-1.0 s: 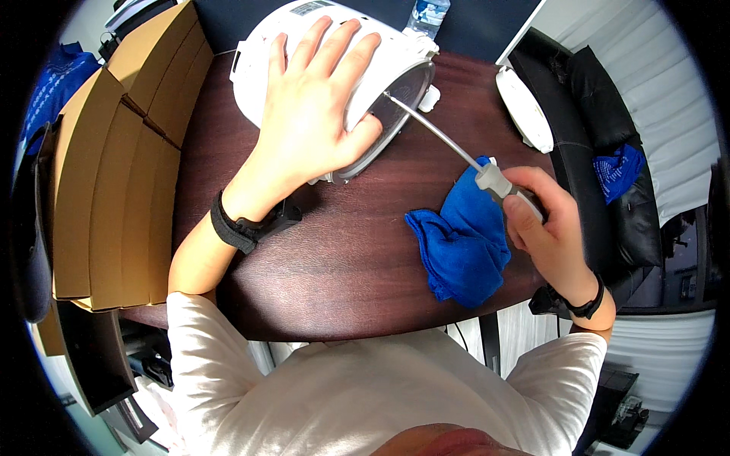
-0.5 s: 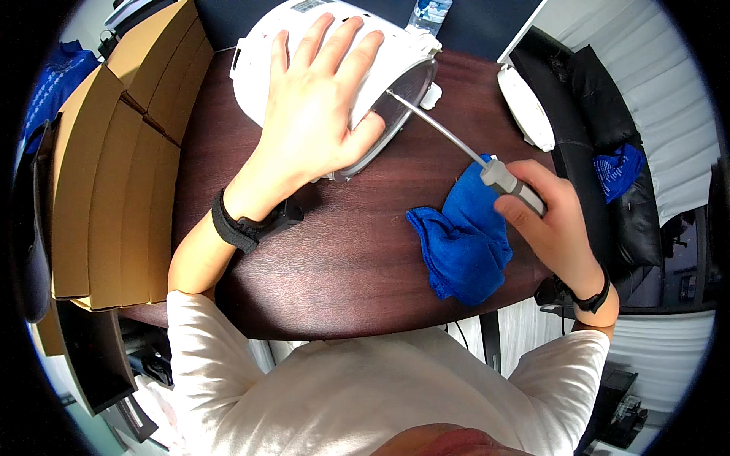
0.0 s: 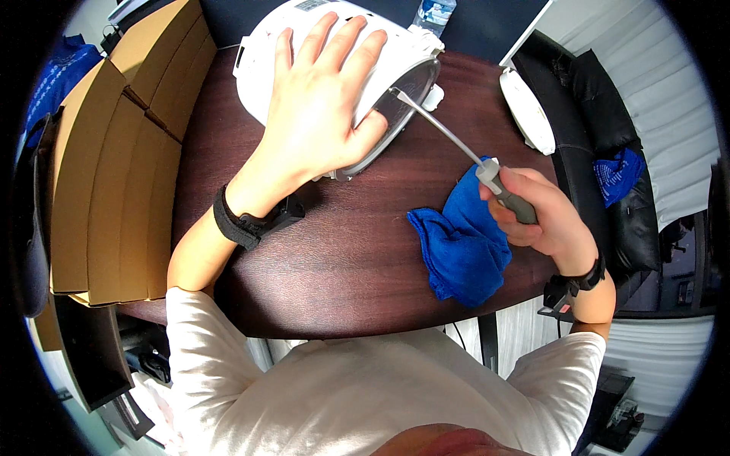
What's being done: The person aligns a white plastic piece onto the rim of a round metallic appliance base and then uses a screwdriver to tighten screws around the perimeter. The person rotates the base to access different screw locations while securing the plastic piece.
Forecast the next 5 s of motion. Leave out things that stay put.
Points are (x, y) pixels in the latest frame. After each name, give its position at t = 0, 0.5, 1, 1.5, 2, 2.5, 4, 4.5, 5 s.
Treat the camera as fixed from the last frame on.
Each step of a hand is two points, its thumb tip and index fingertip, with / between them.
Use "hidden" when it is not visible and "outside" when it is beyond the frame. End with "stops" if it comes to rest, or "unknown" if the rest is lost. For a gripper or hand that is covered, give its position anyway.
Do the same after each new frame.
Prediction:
right hand: (503, 169)/(484, 199) (492, 192)/(511, 169) (498, 185)/(502, 188) (495, 193)/(511, 175) (489, 188)/(510, 173) (502, 177)/(495, 181) (494, 174)/(482, 196) (479, 177)/(504, 168) (487, 171)/(501, 181)

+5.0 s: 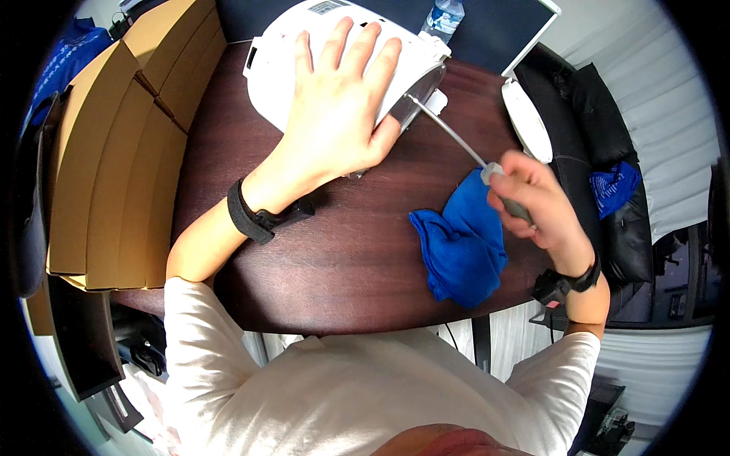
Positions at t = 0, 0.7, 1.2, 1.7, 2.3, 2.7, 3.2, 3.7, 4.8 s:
gray-handled screwdriver: (478, 158) (477, 155) (475, 159) (478, 146) (480, 152) (477, 137) (473, 144) (479, 149) (485, 143)
right hand: (490, 175)/(503, 186) (486, 184)/(506, 177) (485, 186)/(502, 181) (489, 173)/(509, 173) (494, 169)/(499, 175) (497, 171)/(508, 149) (489, 171)/(491, 154) (500, 158)/(486, 167) (494, 172)/(513, 167)

